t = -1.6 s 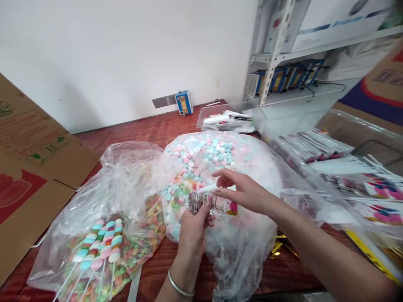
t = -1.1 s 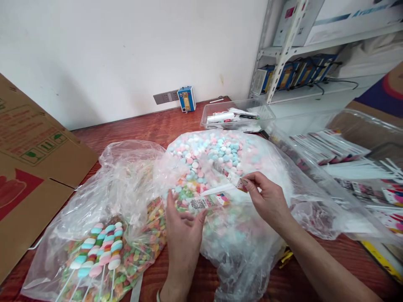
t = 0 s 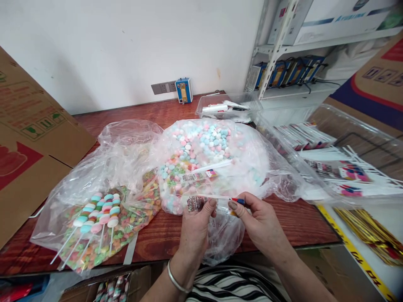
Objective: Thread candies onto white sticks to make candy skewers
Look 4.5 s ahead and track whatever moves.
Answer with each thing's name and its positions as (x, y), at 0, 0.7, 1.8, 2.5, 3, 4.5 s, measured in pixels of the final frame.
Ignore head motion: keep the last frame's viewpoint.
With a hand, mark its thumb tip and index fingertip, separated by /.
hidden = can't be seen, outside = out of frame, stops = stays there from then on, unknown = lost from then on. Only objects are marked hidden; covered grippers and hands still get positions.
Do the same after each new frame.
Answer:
clear printed candy wrapper: (214, 205) (205, 200) (169, 210) outside (54, 268) (131, 203)
pastel candy skewer: (115, 212) (115, 212) (115, 212) (115, 213) (121, 213) (168, 218)
left hand: (214, 198)/(209, 205) (197, 190)/(197, 196) (164, 203)/(169, 211) outside (44, 263)/(58, 267) (137, 191)/(136, 192)
right hand: (230, 202)/(232, 211) (240, 196)/(234, 216) (195, 210)/(188, 201) (117, 233)/(117, 239) (131, 233)/(139, 245) (193, 232)/(196, 248)

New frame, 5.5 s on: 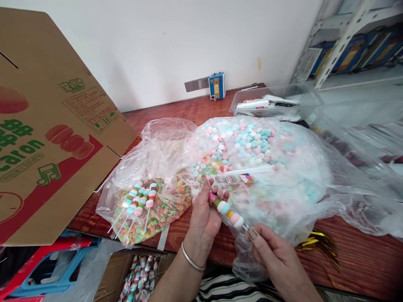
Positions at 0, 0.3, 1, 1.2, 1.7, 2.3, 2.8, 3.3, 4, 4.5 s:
clear printed candy wrapper: (200, 188) (209, 189) (208, 189) (209, 188) (210, 188) (211, 188) (220, 189) (219, 192) (225, 193) (224, 189)
pastel candy skewer: (227, 211) (231, 209) (232, 210) (231, 210) (233, 209) (236, 210) (237, 206) (233, 205) (235, 201) (231, 195)
left hand: (207, 178)/(212, 181) (215, 181)/(222, 193) (211, 180)/(219, 183) (212, 181)/(220, 182) (214, 181)/(223, 186) (214, 183)/(222, 188) (225, 186)/(234, 192) (220, 183)/(230, 188) (223, 183)/(236, 190) (230, 181)/(234, 184)
right hand: (249, 232)/(247, 246) (247, 233)/(246, 243) (251, 239)/(246, 235) (248, 231)/(247, 245) (249, 235)/(245, 241) (252, 228)/(246, 244) (251, 231)/(251, 244) (246, 230)/(244, 237) (249, 223)/(251, 240) (251, 230)/(247, 234)

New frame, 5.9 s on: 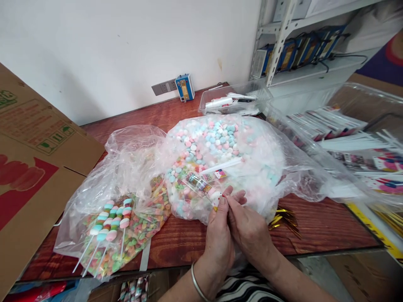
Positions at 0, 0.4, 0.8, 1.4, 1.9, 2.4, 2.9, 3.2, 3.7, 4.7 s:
clear printed candy wrapper: (204, 186) (208, 185) (209, 187) (206, 191) (200, 207) (205, 194) (226, 195) (268, 214) (277, 212) (252, 186)
pastel candy skewer: (205, 188) (208, 185) (209, 187) (205, 191) (199, 206) (205, 194) (226, 195) (268, 214) (277, 212) (252, 188)
gold twist tie: hidden hidden hidden hidden hidden hidden hidden (320, 235) (261, 217) (250, 209)
left hand: (224, 198)/(233, 190) (224, 201)/(228, 200) (224, 203)/(225, 202) (221, 204)/(219, 200) (217, 226)/(222, 218) (220, 211)/(214, 207) (240, 217)/(237, 214) (243, 216)/(251, 220) (255, 226)/(261, 219) (253, 209)/(250, 208)
right hand: (228, 210)/(225, 195) (232, 218)/(225, 204) (228, 203)/(227, 212) (223, 209)/(220, 212) (219, 224)/(216, 226) (298, 221)/(291, 224) (295, 243)/(297, 249) (320, 232)/(320, 243) (269, 222)/(263, 228) (255, 210)/(250, 208)

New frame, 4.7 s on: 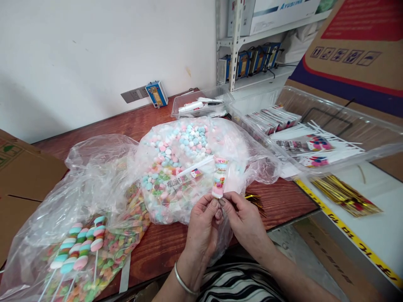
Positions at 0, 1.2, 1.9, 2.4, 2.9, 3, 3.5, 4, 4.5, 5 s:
clear printed candy wrapper: (220, 179) (217, 199) (197, 220) hidden hidden hidden hidden hidden hidden hidden
clear printed candy wrapper: (184, 179) (184, 179) (184, 179) (184, 179) (184, 180) (182, 179) (179, 172) (167, 193) (185, 194) (186, 194)
pastel candy skewer: (220, 180) (217, 201) (198, 219) hidden hidden hidden hidden hidden hidden hidden
gold twist tie: (220, 200) (220, 210) hidden hidden hidden hidden hidden hidden hidden hidden
left hand: (220, 199)/(220, 199) (209, 231)/(228, 234) (193, 235)/(202, 205) outside unknown
right hand: (224, 200)/(221, 199) (226, 208)/(222, 212) (188, 229)/(194, 234) (190, 175)/(190, 176) (196, 178)/(197, 171) (197, 177)/(196, 170) (193, 174)/(191, 170) (190, 180)/(186, 186) (200, 192)/(207, 198) (205, 189)/(214, 205)

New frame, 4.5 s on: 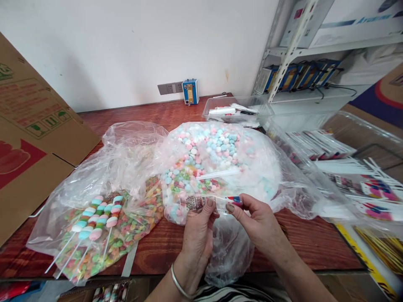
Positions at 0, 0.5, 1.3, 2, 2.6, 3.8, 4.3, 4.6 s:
clear printed candy wrapper: (214, 203) (214, 205) (201, 210) outside outside (153, 204) (172, 197) (174, 198)
pastel candy skewer: (87, 215) (87, 215) (87, 215) (87, 215) hidden (189, 208) (209, 206) (212, 208)
left hand: (212, 199)/(208, 199) (210, 195)/(205, 201) (195, 203)/(194, 205) outside outside (137, 198)/(142, 204) (162, 188)/(167, 193) (164, 187)/(170, 192)
right hand: (227, 205)/(232, 213) (235, 204)/(240, 224) (219, 217)/(212, 216) (111, 236)/(116, 244) unknown

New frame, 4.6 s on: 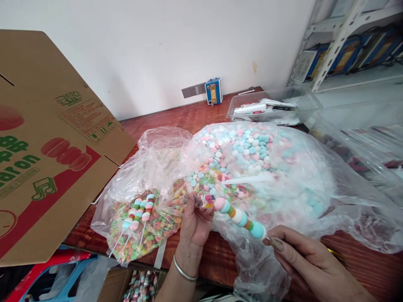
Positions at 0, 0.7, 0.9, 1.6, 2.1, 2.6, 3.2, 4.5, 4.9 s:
clear printed candy wrapper: (199, 201) (199, 203) (197, 202) (201, 200) (205, 205) (207, 201) (213, 194) (218, 194) (219, 193)
pastel candy skewer: (240, 217) (243, 220) (244, 217) (244, 223) (245, 232) (249, 223) (242, 221) (242, 219) (242, 217)
left hand: (190, 191)/(195, 196) (190, 191)/(195, 197) (190, 194)/(194, 196) (194, 189)/(196, 194) (199, 194)/(203, 199) (205, 189)/(204, 189) (212, 184)/(216, 187) (217, 181)/(223, 181) (221, 181)/(229, 184)
right hand: (270, 243)/(262, 248) (274, 244)/(266, 252) (277, 246)/(272, 251) (283, 257)/(271, 259) (282, 250)/(280, 272) (282, 255)/(279, 262) (270, 256)/(262, 246) (266, 250)/(260, 257) (268, 251)/(262, 242)

